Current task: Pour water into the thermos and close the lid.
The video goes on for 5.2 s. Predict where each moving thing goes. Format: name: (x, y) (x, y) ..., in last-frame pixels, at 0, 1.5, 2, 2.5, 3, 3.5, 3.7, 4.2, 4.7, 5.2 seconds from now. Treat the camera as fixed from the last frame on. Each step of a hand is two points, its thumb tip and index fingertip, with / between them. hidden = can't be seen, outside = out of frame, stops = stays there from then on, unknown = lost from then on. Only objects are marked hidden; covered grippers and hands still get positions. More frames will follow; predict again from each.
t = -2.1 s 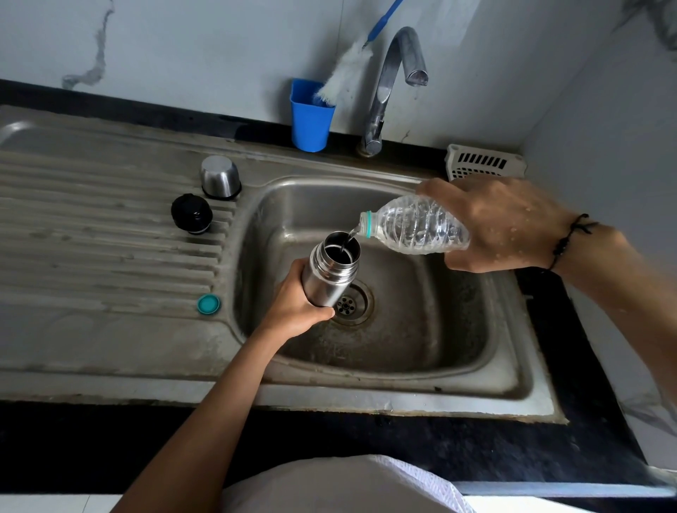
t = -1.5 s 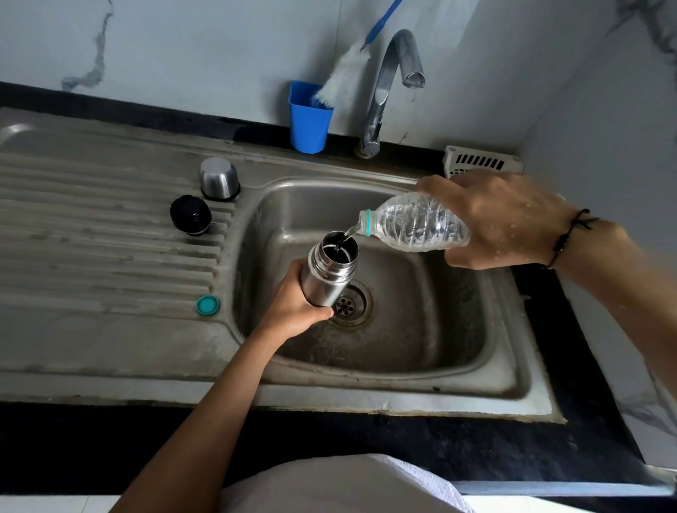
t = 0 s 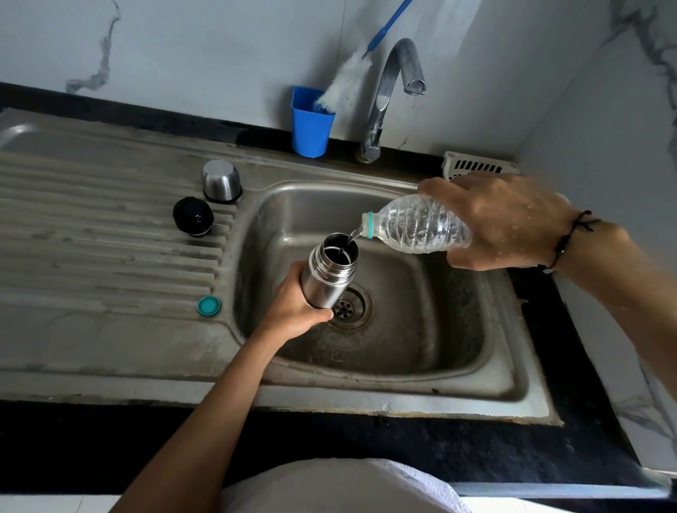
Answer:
stainless steel thermos: (328, 277) (329, 274) (330, 275) (329, 275) (330, 275) (330, 277) (329, 276) (330, 276) (327, 271) (315, 245)
clear plastic water bottle: (441, 223) (439, 224) (439, 223) (434, 224) (428, 218) (424, 213) (422, 213) (420, 213) (415, 211) (412, 213)
left hand: (331, 314)/(315, 270) (331, 312)/(316, 270) (332, 312)/(316, 271) (332, 312)/(316, 271) (331, 311)/(315, 270) (330, 314)/(315, 271) (330, 313)/(314, 269) (331, 313)/(314, 271) (330, 309)/(313, 269) (329, 281)/(303, 234)
right hand: (440, 252)/(422, 183) (432, 243)/(410, 177) (431, 241)/(408, 176) (431, 237)/(396, 183) (420, 229)/(380, 171) (418, 224)/(372, 164) (414, 225)/(368, 161) (409, 226)/(361, 164) (404, 223)/(358, 159) (391, 238)/(393, 163)

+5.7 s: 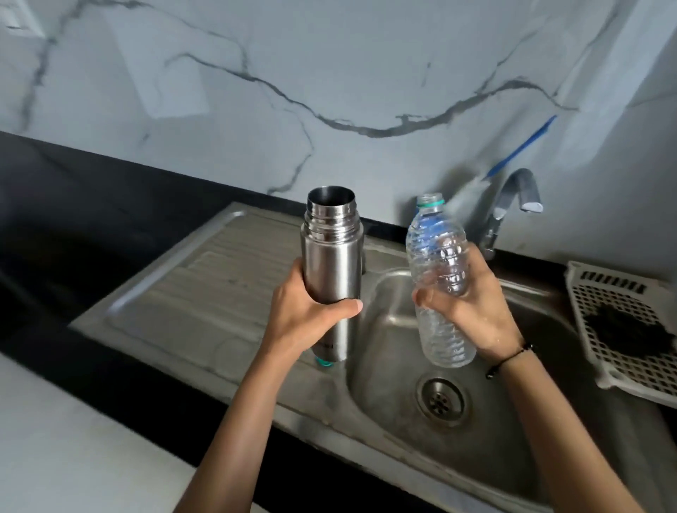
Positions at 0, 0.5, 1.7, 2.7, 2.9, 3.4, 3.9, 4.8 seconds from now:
stainless steel thermos: (332, 275) (265, 305) (266, 312) stops
clear plastic water bottle: (440, 279) (359, 297) (346, 326) (382, 347) (386, 347) (385, 349) (379, 356) (382, 337)
teal bottle cap: (325, 362) (325, 362) (325, 362) hidden hidden hidden hidden (345, 295)
left hand: (359, 305)/(330, 270) (293, 329)/(253, 300) (294, 333)/(256, 309) (336, 352)/(336, 331) (325, 346)/(328, 338) (325, 349)/(329, 337) (339, 336)/(332, 332) (359, 287)/(350, 288)
right hand: (412, 300)/(432, 250) (337, 312)/(359, 263) (327, 340)/(344, 290) (361, 358)/(378, 310) (362, 359)/(380, 313) (363, 356)/(379, 323) (360, 364)/(375, 325) (374, 348)/(392, 303)

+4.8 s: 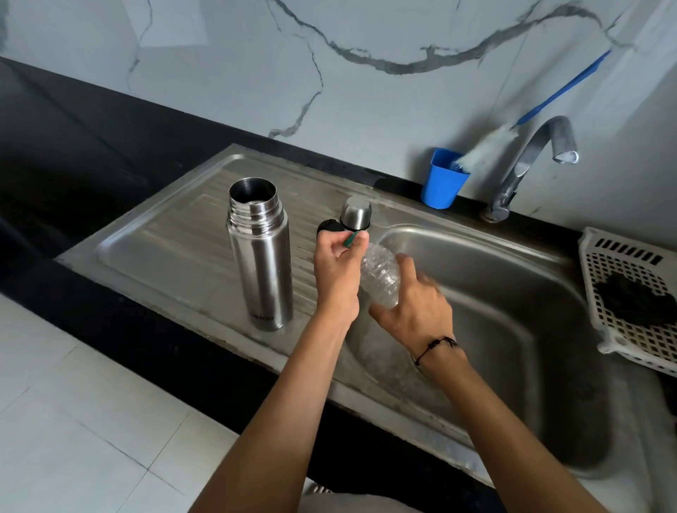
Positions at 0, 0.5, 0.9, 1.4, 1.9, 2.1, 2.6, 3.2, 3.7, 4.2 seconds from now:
clear plastic water bottle: (386, 288) (403, 299) (408, 306) (420, 227) (400, 144) stops
teal bottle cap: (350, 239) (379, 229) (380, 236) (422, 154) (408, 98) stops
black thermos stopper: (329, 230) (329, 230) (329, 230) (329, 230) (329, 230) (329, 230) (329, 230) (333, 230) (331, 209) (274, 155)
left hand: (364, 235)/(355, 236) (373, 224)/(378, 224) (374, 228)/(379, 228) (378, 173)/(383, 170) (377, 166)/(385, 158) (377, 169)/(384, 163) (371, 181)/(377, 176) (342, 258)/(323, 232) (352, 218)/(346, 212) (274, 214)/(212, 164)
right hand: (375, 300)/(398, 255) (377, 308)/(391, 266) (382, 317)/(395, 263) (409, 210)/(422, 198) (390, 142)/(414, 128) (389, 143)/(413, 132) (392, 148)/(433, 120) (338, 247)/(329, 213) (324, 225)/(319, 203) (268, 179)/(240, 120)

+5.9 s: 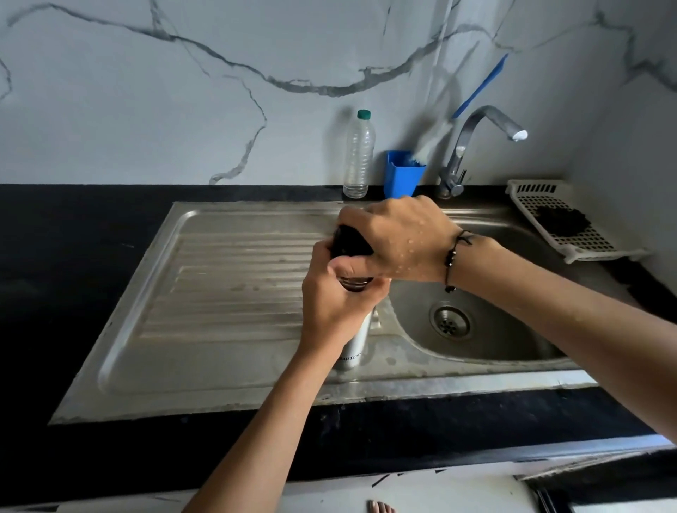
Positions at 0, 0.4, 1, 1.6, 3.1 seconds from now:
stainless steel thermos: (354, 312) (353, 315) (349, 313) (350, 313) (335, 310)
black thermos stopper: (350, 243) (346, 245) (350, 257) (347, 254) (323, 247)
left hand: (391, 274)/(357, 247) (388, 277)/(354, 254) (387, 278)/(352, 245) (387, 282)/(348, 253) (383, 269)/(331, 247)
right hand: (321, 272)/(330, 218) (386, 250)/(410, 253) (314, 226)/(336, 220) (337, 259)/(351, 236) (363, 256)/(355, 228)

